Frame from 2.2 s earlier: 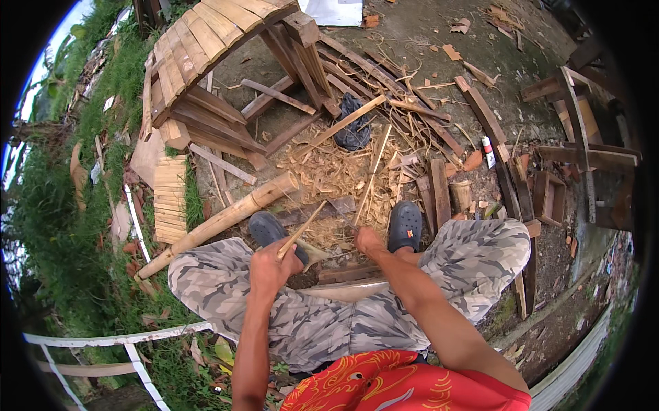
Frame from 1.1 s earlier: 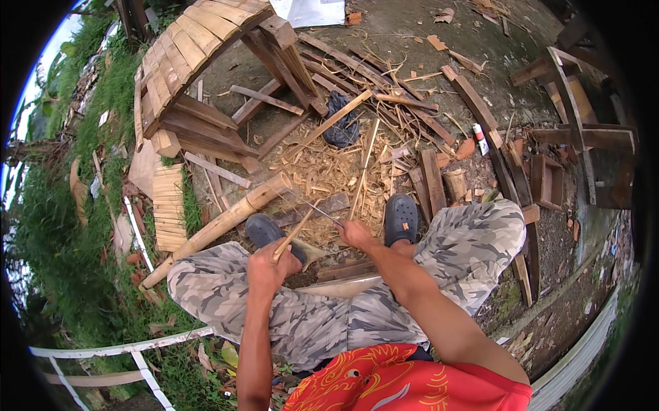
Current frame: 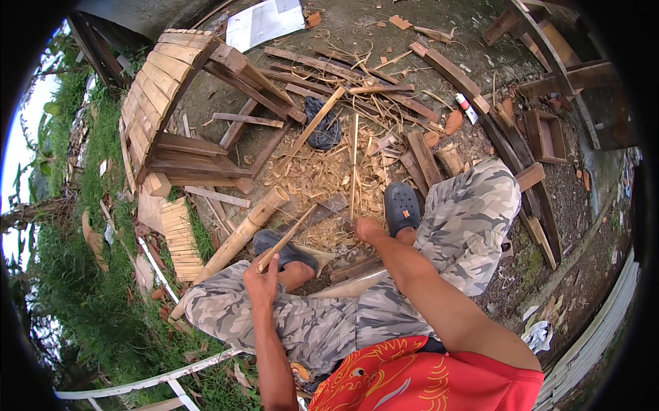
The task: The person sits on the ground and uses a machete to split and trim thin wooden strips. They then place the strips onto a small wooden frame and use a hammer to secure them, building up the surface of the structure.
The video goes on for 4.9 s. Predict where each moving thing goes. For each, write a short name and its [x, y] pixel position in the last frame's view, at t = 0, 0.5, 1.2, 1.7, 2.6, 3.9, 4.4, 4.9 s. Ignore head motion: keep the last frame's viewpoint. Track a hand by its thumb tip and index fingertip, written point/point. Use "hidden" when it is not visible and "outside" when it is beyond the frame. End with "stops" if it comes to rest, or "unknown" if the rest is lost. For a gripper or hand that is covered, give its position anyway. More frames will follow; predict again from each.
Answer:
machete: [332, 216] [328, 217] [302, 225] [308, 217] [311, 215] [328, 209] [327, 213] [345, 209]
right hand: [349, 225]/[356, 229] [352, 224]/[360, 225] [330, 232]/[338, 228] [336, 229]/[344, 230] [336, 229]/[343, 229] [351, 226]/[359, 230] [359, 232]/[363, 233] [357, 215]/[366, 220]

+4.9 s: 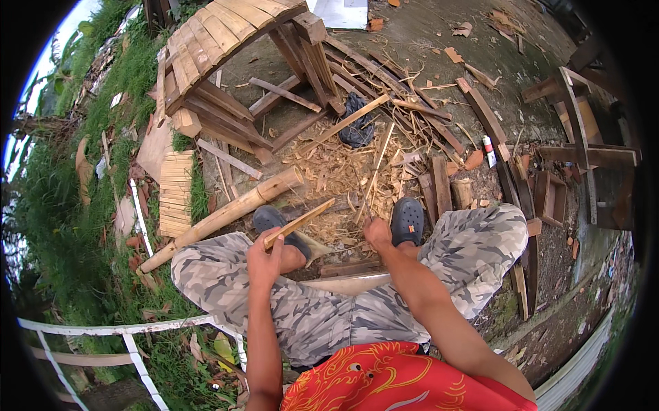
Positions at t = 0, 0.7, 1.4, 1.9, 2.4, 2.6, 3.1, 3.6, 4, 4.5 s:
machete: [353, 209] [346, 204] [369, 179] [349, 177] [336, 184] [332, 192] [324, 192] [321, 204] stops
short flat bamboo slat: [299, 222] [294, 220] [219, 207] [82, 207] [39, 218] [66, 129] [156, 75] [167, 79] [166, 85] [171, 78]
left hand: [280, 239]/[275, 233] [286, 233]/[279, 228] [248, 246]/[264, 219] [176, 273]/[159, 250] [128, 289]/[108, 256] [138, 188]/[130, 174] [189, 101]/[186, 84] [173, 90]/[178, 100] [174, 93]/[181, 97] [173, 90]/[169, 86]
right hand: [363, 218]/[369, 225] [362, 226]/[371, 229] [380, 193]/[401, 201] [380, 201]/[398, 201] [368, 205]/[387, 206] [365, 209]/[386, 210] [358, 204]/[375, 203] [348, 209]/[369, 206] stops

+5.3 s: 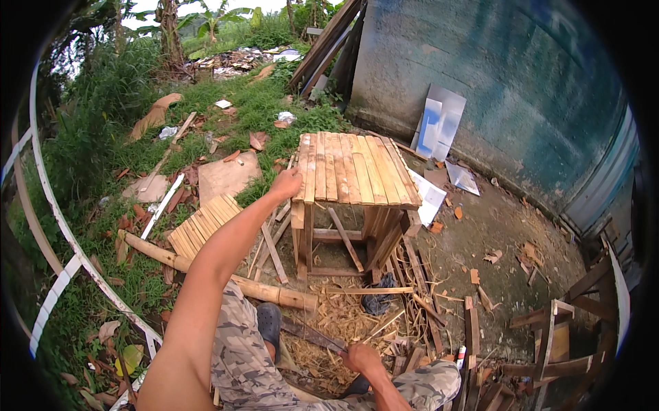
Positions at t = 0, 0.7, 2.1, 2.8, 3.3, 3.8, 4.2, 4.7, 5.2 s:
machete: [320, 336] [319, 337] [321, 339] [321, 337] [333, 347] [339, 349] [344, 351] [363, 327] [362, 335]
left hand: [299, 173]/[297, 166] [312, 204]/[311, 177] [357, 207]/[352, 177] [359, 203]/[350, 177] [370, 204]/[358, 176] [423, 237]/[410, 220] [402, 245]/[383, 249] [284, 258]/[275, 253] [314, 239]/[298, 241]
right hand: [339, 353]/[353, 358] [337, 355]/[350, 359] [339, 357]/[350, 360] [338, 355]/[349, 358] [344, 354]/[358, 357] [347, 363]/[354, 361] [345, 357]/[358, 361] [372, 352]/[382, 355] [373, 360]/[385, 358]

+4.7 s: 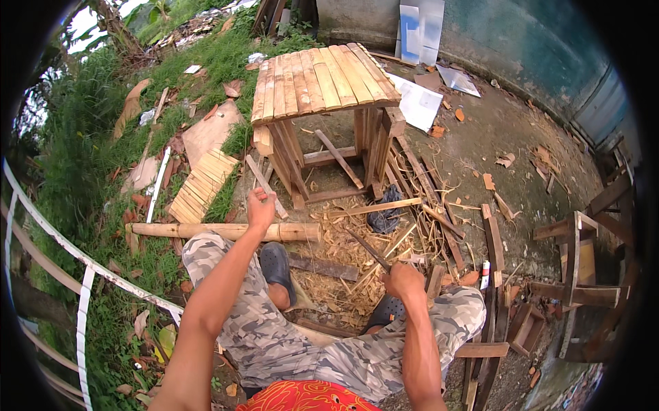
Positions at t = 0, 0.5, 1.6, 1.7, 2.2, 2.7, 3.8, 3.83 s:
machete: [369, 250] [368, 258] [376, 255] [380, 254] [375, 266] [402, 244] [426, 217] [428, 211]
small wooden frame with slatted roof: [325, 109] [325, 109] [328, 119] [328, 121] [325, 127] stops
left hand: [270, 191]/[261, 190] [299, 165]/[287, 172] [297, 161]/[288, 165] [298, 164]/[286, 168] [302, 209]/[292, 205] [312, 279]/[306, 270] [338, 257]/[331, 271] [336, 254]/[329, 268]
right hand: [382, 277]/[394, 280] [384, 286]/[399, 282] [395, 283]/[406, 278] [394, 281]/[407, 277] [388, 289]/[397, 284] [422, 269]/[425, 264] [438, 218]/[454, 225] [437, 210]/[452, 219]

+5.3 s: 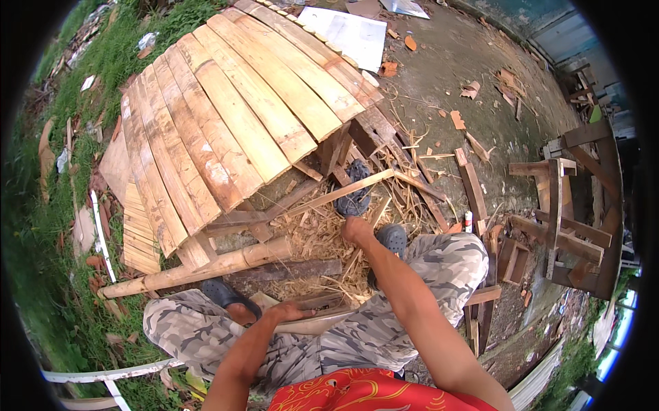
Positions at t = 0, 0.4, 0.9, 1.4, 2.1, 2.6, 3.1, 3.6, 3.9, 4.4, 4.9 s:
long wide bamboo strip: [340, 192] [338, 194] [355, 192] [419, 193] [383, 158] stops
thin pale bamboo strip: [380, 213] [380, 213] [380, 213] [380, 213] [384, 192] [366, 158] stops
grey-brown wooden stick: [308, 171] [308, 171] [308, 171] [308, 171] [308, 171] [308, 171] [293, 176] [357, 214] [426, 179] [402, 146] [402, 146]
left hand: [316, 314]/[305, 311] [287, 299]/[278, 293] [315, 356]/[302, 330] [301, 297]/[292, 274] [326, 322]/[324, 294] [329, 316]/[327, 287] [321, 310]/[319, 281] [329, 326]/[331, 294] [327, 334]/[331, 301] [326, 320]/[326, 288] [320, 320]/[319, 289]
right hand: [345, 227]/[350, 225] [364, 180]/[363, 166] [392, 193]/[387, 185] [441, 229]/[444, 229] [371, 219]/[377, 217] [342, 181]/[349, 179] [305, 190]/[305, 178] [415, 207]/[417, 211] [479, 206]/[478, 211] [361, 198]/[371, 194] [367, 220]/[368, 220]

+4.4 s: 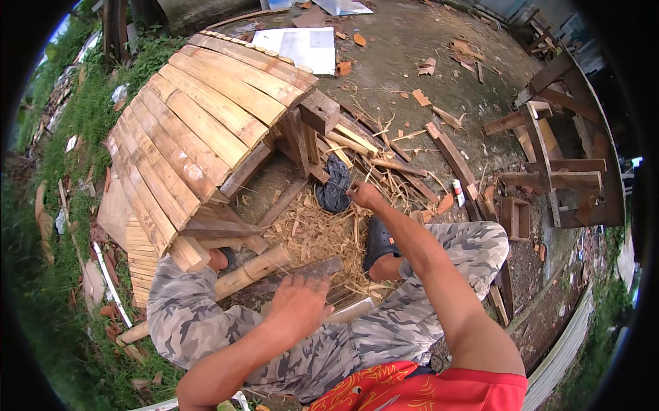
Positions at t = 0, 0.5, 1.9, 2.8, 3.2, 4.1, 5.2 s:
black plastic bag: [333, 186] [341, 196] [323, 218] [329, 219] [329, 211] [326, 202] [327, 215]
left hand: [330, 308]/[323, 277] [324, 310]/[317, 279] [307, 252]/[292, 246] [302, 217]/[312, 217] [317, 211]/[313, 209] [321, 208]/[311, 205] [318, 233]/[313, 216]
right hand: [345, 192]/[355, 187] [358, 214]/[359, 215] [310, 224]/[315, 225] [346, 209]/[342, 209] [342, 210]/[342, 210] [340, 207]/[336, 203] [339, 218]/[337, 216]

